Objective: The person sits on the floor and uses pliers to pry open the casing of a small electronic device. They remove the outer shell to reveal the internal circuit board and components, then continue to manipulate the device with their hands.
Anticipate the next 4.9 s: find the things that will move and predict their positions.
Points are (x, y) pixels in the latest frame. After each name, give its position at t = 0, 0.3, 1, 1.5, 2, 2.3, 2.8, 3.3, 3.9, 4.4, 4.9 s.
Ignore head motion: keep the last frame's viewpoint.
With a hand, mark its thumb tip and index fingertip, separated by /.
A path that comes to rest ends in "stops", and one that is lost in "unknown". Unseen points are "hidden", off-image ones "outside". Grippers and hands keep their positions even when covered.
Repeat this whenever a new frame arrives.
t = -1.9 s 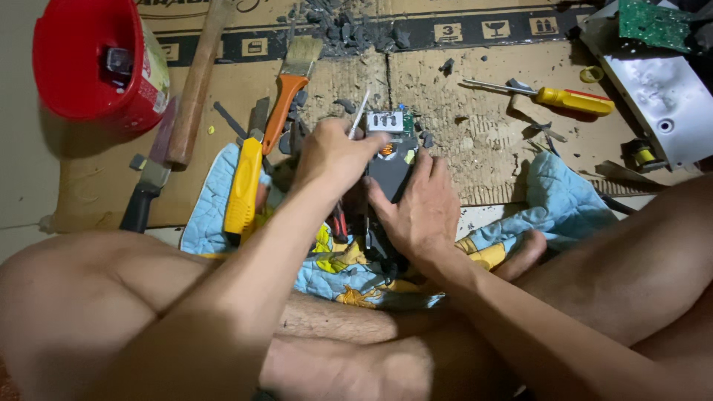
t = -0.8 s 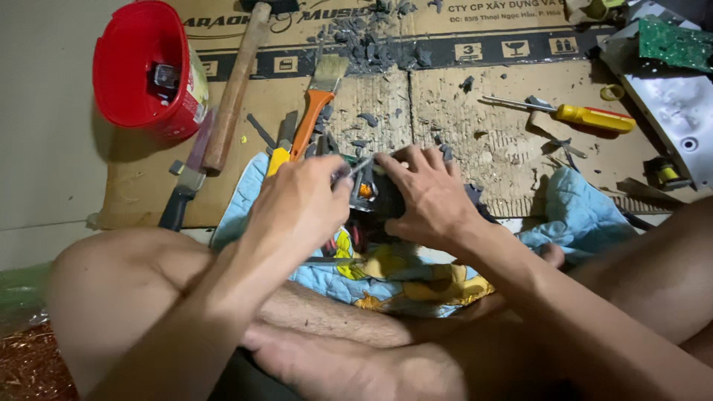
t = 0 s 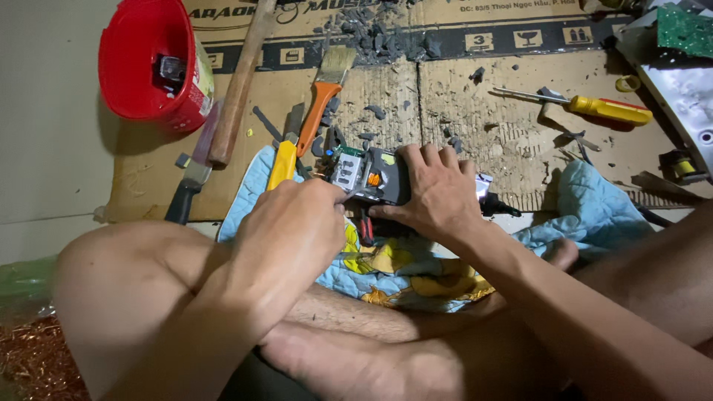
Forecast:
black electronic device with exposed circuit board: (401, 180) (400, 181) (400, 180) (399, 179) (400, 177) (399, 179) (400, 179) (402, 176) (400, 178) (400, 169) (410, 203)
thin metal prying rod: (345, 198) (349, 197) (347, 203) (353, 201) (372, 196) (348, 201) (343, 188) (352, 186) (361, 183) hidden hidden
left hand: (330, 212)/(344, 224) (335, 219)/(339, 214) (336, 210)/(348, 211) (345, 213)/(350, 207) (373, 211)/(377, 200) (342, 217)/(350, 216) (343, 190)/(350, 195) (369, 196)/(372, 198) (364, 190)/(364, 181) (371, 171)/(376, 172) (371, 207)/(367, 199)
right hand: (374, 215)/(404, 158) (374, 216)/(402, 159) (372, 218)/(404, 159) (376, 217)/(403, 157) (382, 216)/(406, 158) (373, 217)/(404, 156) (372, 216)/(405, 156) (383, 210)/(405, 153) (391, 215)/(407, 154) (385, 205)/(412, 149) (386, 239)/(419, 185)

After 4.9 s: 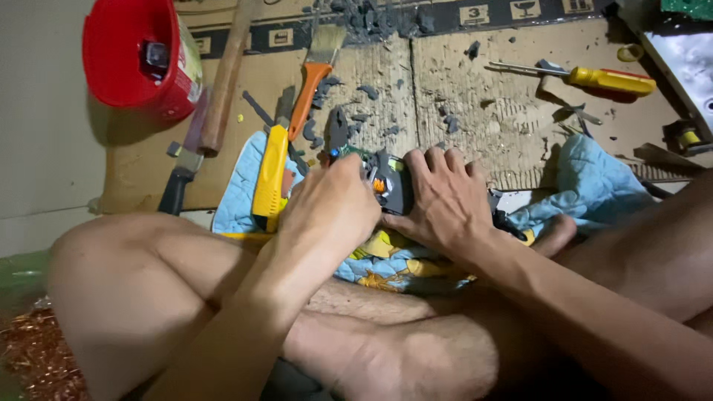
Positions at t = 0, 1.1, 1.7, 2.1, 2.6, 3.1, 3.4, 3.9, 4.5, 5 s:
black electronic device with exposed circuit board: (405, 187) (430, 169) (431, 166) (437, 170) (431, 170) (429, 165) (426, 155) (430, 168) stops
thin metal prying rod: hidden (392, 145) hidden hidden hidden hidden hidden hidden hidden (394, 164)
left hand: (362, 190)/(360, 183) (385, 145)/(387, 155) (380, 143)/(377, 147) (423, 135)/(406, 151) (386, 162)/(377, 170) (401, 169)/(390, 173) (416, 177)/(416, 186) (373, 189)/(372, 196) (402, 164)/(403, 169) (387, 174)/(391, 186)
right hand: (383, 224)/(414, 168) (398, 196)/(444, 156) (398, 190)/(441, 156) (420, 174)/(438, 152) (399, 194)/(443, 155) (398, 193)/(443, 155) (418, 189)/(443, 154) (399, 191)/(447, 157) (411, 195)/(443, 154) (398, 190)/(445, 152)

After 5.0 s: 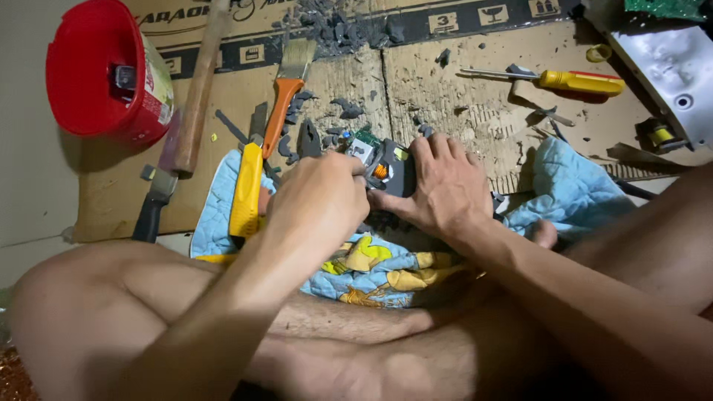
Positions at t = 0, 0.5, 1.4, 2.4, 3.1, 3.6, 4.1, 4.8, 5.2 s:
black electronic device with exposed circuit board: (408, 175) (406, 174) (407, 174) (413, 163) (411, 176) (415, 177) (404, 174) (402, 178) (397, 187)
thin metal prying rod: (365, 175) (364, 178) (361, 184) (353, 212) (349, 216) (355, 193) (353, 192) (350, 191) (347, 202)
left hand: (359, 186)/(365, 197) (340, 185)/(346, 199) (350, 195)/(348, 194) (342, 232)/(346, 220) (337, 230)/(337, 223) (343, 200)/(349, 193) (346, 183)/(337, 190) (342, 200)/(349, 209) (340, 222)/(342, 221)
right hand: (374, 200)/(420, 159) (373, 197)/(421, 160) (375, 197)/(422, 158) (390, 186)/(418, 161) (382, 194)/(421, 158) (379, 203)/(426, 161) (378, 207)/(425, 162) (383, 210)/(422, 169) (382, 212)/(415, 167)

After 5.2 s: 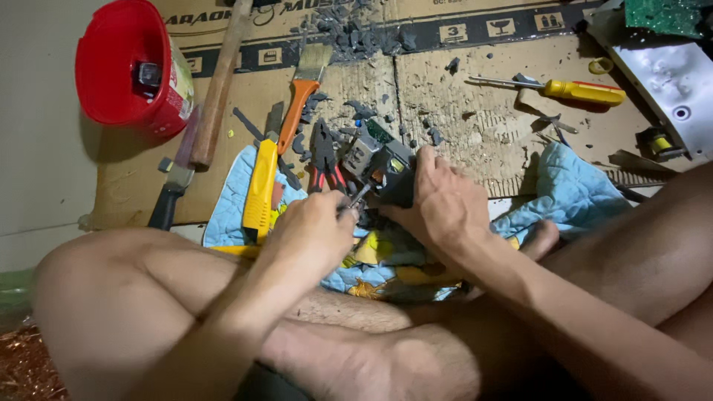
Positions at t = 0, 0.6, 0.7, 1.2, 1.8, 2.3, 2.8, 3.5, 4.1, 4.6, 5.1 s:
black electronic device with exposed circuit board: (405, 186) (407, 180) (409, 176) (405, 173) (407, 175) (408, 176) (410, 160) (413, 150) (417, 177) (412, 190) (411, 191)
thin metal prying rod: (359, 197) (332, 181) (337, 172) hidden hidden (359, 178) (365, 162) (353, 174) (341, 185) hidden hidden
left hand: (353, 215)/(353, 215) (314, 195)/(319, 202) (325, 184)/(329, 197) (338, 162)/(330, 155) (352, 197)/(351, 197) (354, 212)/(351, 188) (356, 190)/(354, 189) (375, 178)/(370, 165) (325, 196)/(327, 213) (340, 187)/(338, 189) (331, 215)/(334, 222)
right hand: (391, 210)/(423, 167) (395, 209)/(421, 175) (400, 207)/(422, 177) (406, 207)/(422, 175) (419, 185)/(417, 166) (394, 194)/(416, 167) (405, 190)/(426, 159) (401, 174)/(426, 152) (403, 202)/(424, 175) (400, 209)/(407, 167) (397, 211)/(407, 182)

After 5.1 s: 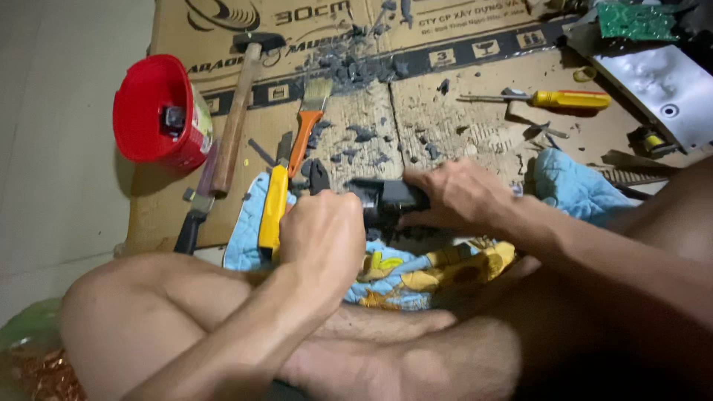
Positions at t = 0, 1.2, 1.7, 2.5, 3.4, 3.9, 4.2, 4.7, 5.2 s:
black electronic device with exposed circuit board: (412, 200) (411, 196) (411, 198) (409, 195) (422, 188) stops
thin metal prying rod: hidden hidden (346, 195) (337, 211) hidden hidden (351, 218) stops
left hand: (338, 225)/(341, 232) (327, 179)/(325, 171) (337, 205)/(338, 200) (310, 221)/(316, 221) (331, 224)/(333, 232) (344, 208)/(354, 216) (347, 221)/(345, 225) (349, 219)/(345, 211) (345, 207)/(349, 207)
right hand: (400, 219)/(408, 192) (400, 220)/(402, 178) (404, 231)/(416, 194) (409, 214)/(415, 180) (417, 222)/(416, 179) (408, 226)/(412, 178) (414, 219)/(415, 181) (403, 221)/(413, 183) (408, 218)/(415, 180)

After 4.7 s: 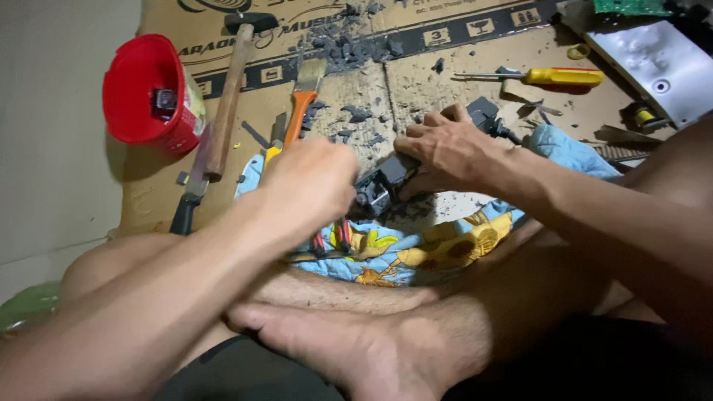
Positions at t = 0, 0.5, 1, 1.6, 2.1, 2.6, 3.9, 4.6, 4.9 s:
black electronic device with exposed circuit board: (417, 162) (417, 164) (417, 162) (418, 167) (420, 169) (423, 187) (421, 193) (424, 189) (422, 185)
thin metal prying rod: (352, 190) (353, 190) (353, 190) (354, 189) hidden hidden (368, 209) (364, 201) (363, 192)
left hand: (347, 194)/(343, 187) (343, 181)/(347, 182) (339, 189)/(337, 185) (342, 196)/(341, 192) (345, 199)/(336, 205) (346, 201)/(331, 221) (372, 220)/(367, 231) (360, 212)/(360, 227) (353, 208)/(355, 217)
right hand: (401, 197)/(411, 159) (406, 194)/(413, 157) (406, 204)/(413, 155) (410, 200)/(419, 156) (407, 202)/(420, 159) (402, 212)/(420, 175) (394, 213)/(423, 185) (397, 214)/(428, 185) (394, 208)/(431, 183)

